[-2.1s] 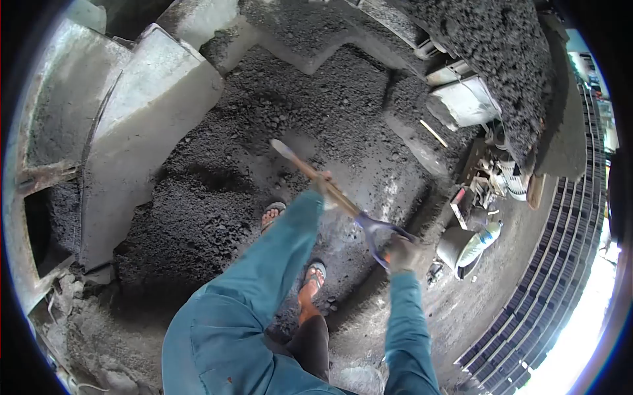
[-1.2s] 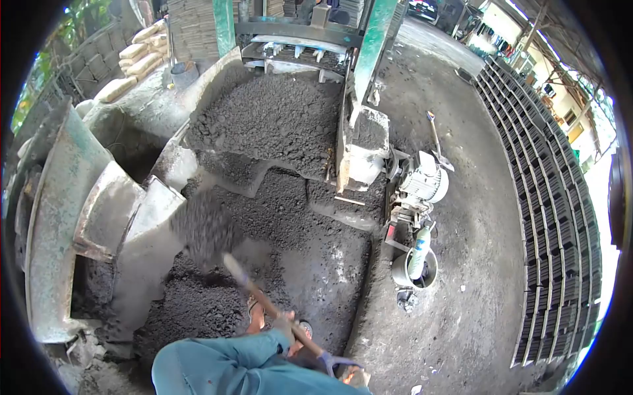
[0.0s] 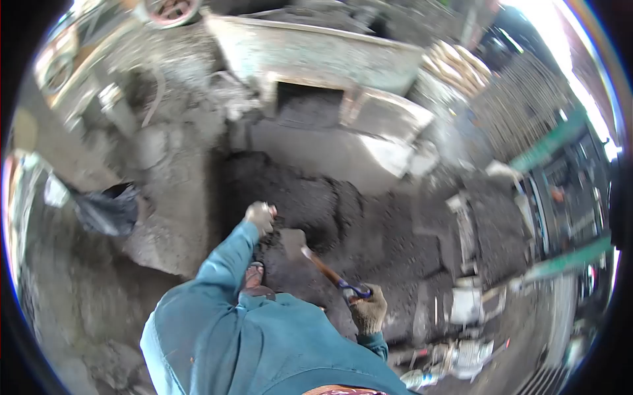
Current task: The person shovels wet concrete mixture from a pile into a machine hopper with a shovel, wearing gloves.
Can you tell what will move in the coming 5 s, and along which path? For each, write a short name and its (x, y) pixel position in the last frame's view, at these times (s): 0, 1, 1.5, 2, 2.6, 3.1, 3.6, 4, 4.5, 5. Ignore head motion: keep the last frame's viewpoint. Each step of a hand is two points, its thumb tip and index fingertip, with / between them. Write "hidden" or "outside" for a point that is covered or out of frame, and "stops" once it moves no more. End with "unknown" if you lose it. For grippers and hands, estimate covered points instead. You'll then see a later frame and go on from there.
shovel with wooden shaft and blue D-grip: (318, 264) (297, 239) (301, 246) (315, 254) (372, 290) (450, 301) (490, 260) (511, 246) (444, 294) (455, 292)
left hand: (271, 207)/(272, 212) (131, 101)/(113, 89) (131, 104)/(115, 90) (255, 220)/(254, 231) (381, 264)/(376, 267) (464, 316)/(458, 317) (496, 265)/(493, 265) (517, 245)/(512, 246) (460, 304)/(458, 302) (460, 302)/(459, 300)
right hand: (354, 294)/(364, 288) (330, 237)/(340, 239) (330, 250)/(338, 252) (313, 264)/(324, 263) (363, 389)/(362, 385) (331, 391)/(328, 388) (415, 344)/(410, 340) (468, 308)/(463, 306) (309, 357)/(308, 356) (336, 357)/(334, 356)

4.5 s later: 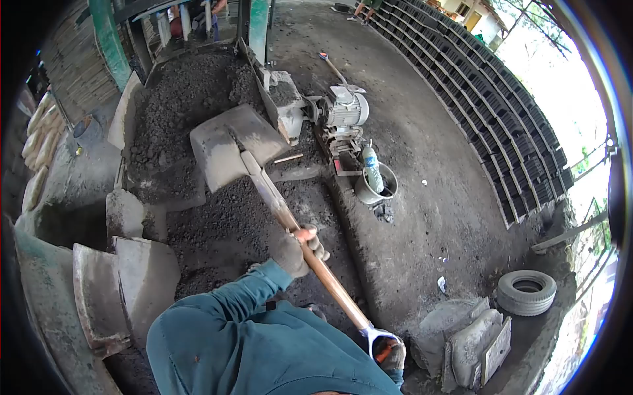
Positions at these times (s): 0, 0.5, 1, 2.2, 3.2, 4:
shovel with wooden shaft and blue D-grip: (289, 222) (287, 216) (243, 129) (302, 155) (227, 111) (300, 311)
left hand: (311, 229)/(309, 234) (306, 220)/(304, 222) (239, 102)/(241, 106) (281, 130)/(312, 135) (214, 92)/(214, 99) (276, 342)/(282, 340)
right hand: (385, 340)/(383, 338) (388, 347)/(386, 345) (312, 226)/(316, 224) (605, 224)/(611, 211) (361, 163)/(363, 155) (322, 228)/(320, 229)

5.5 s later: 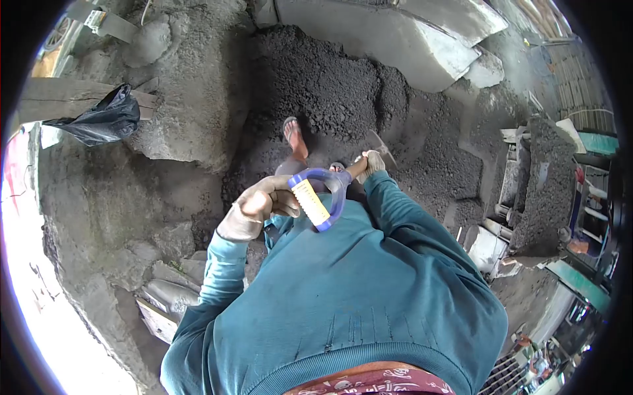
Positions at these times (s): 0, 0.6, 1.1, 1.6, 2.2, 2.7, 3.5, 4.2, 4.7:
shovel with wooden shaft and blue D-grip: (356, 168) (376, 173) (291, 175) (249, 196) (263, 207) (258, 199) (288, 177) (291, 194) (276, 195)
left hand: (266, 191)/(300, 181) (338, 184)/(339, 160) (243, 227)/(242, 217) (225, 275)/(225, 267) (237, 296)/(243, 288) (221, 283)/(225, 275) (245, 226)/(247, 220) (242, 253)/(243, 244) (229, 238)/(231, 231)
right hand: (364, 151)/(365, 153) (381, 160)/(382, 162) (295, 164)/(296, 165) (248, 202)/(252, 205) (259, 222)/(263, 222) (255, 211)/(257, 209) (292, 173)/(293, 175) (295, 195)/(294, 200) (280, 189)/(283, 189)

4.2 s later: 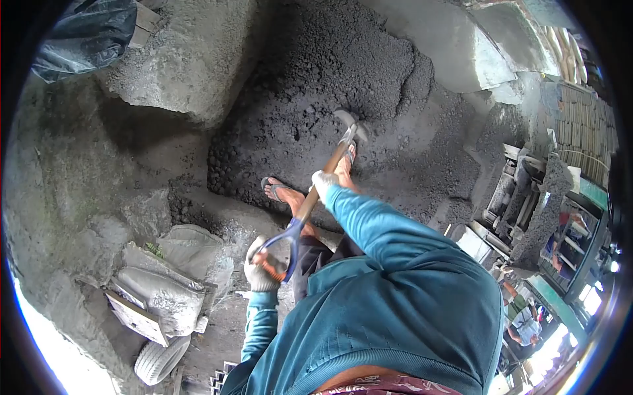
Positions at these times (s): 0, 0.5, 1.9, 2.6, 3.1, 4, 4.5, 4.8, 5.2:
shovel with wooden shaft and blue D-grip: (325, 175) (305, 173) (388, 121) (245, 162) (291, 78) (582, 150) (317, 100) (235, 176) (268, 89)
left hand: (266, 250)/(265, 237) (247, 230)/(246, 219) (270, 206)/(268, 180) (198, 222)/(207, 217) (209, 157)/(223, 158) (561, 126)/(558, 112) (204, 170)/(222, 170) (180, 289)/(194, 279) (209, 169)/(226, 166)
right hand: (318, 174)/(316, 179) (300, 163)/(303, 163) (394, 98)/(394, 98) (236, 166)/(236, 166) (284, 76)/(285, 78) (579, 159)/(577, 150) (313, 90)/(315, 91) (226, 175)/(227, 177) (262, 86)/(264, 88)

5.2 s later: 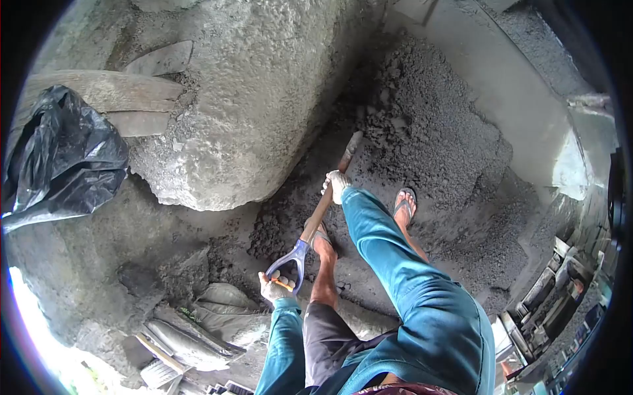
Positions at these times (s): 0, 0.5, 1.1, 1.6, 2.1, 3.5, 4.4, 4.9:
shovel with wooden shaft and blue D-grip: (333, 186) (404, 225) hidden hidden (450, 281) (579, 337) (555, 374) (507, 371)
left hand: (255, 275)/(274, 276) (269, 287)/(282, 293) unknown
right hand: (326, 172)/(328, 175) (399, 214)/(401, 218) unknown

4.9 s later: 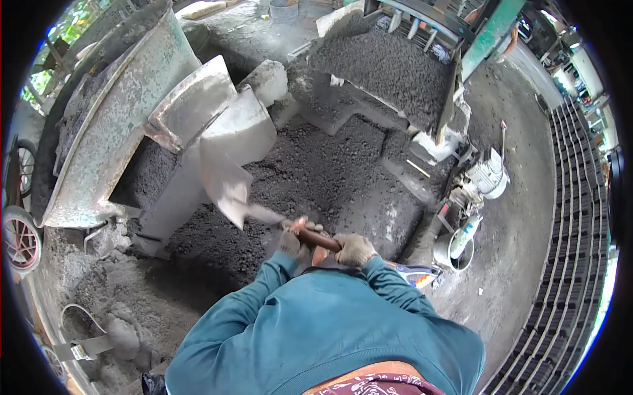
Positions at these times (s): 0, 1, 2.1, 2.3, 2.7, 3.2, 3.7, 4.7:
shovel with wooden shaft and blue D-grip: (312, 237) (250, 42) (302, 49) (289, 46) (300, 43) (274, 36) (298, 66) (306, 97)
left hand: (304, 219)/(305, 220) (234, 147)/(234, 147) (274, 49)/(275, 52) (254, 40)/(253, 43) (267, 38)/(268, 40) (238, 22)/(237, 26) (264, 90)/(270, 91) (264, 108)/(267, 111)
right hand: (337, 254)/(335, 246) (241, 45)/(240, 45) (310, 52)/(309, 53) (297, 51)/(297, 57) (305, 49)/(306, 54) (278, 41)/(277, 47) (297, 74)/(298, 75) (309, 117)/(311, 117)

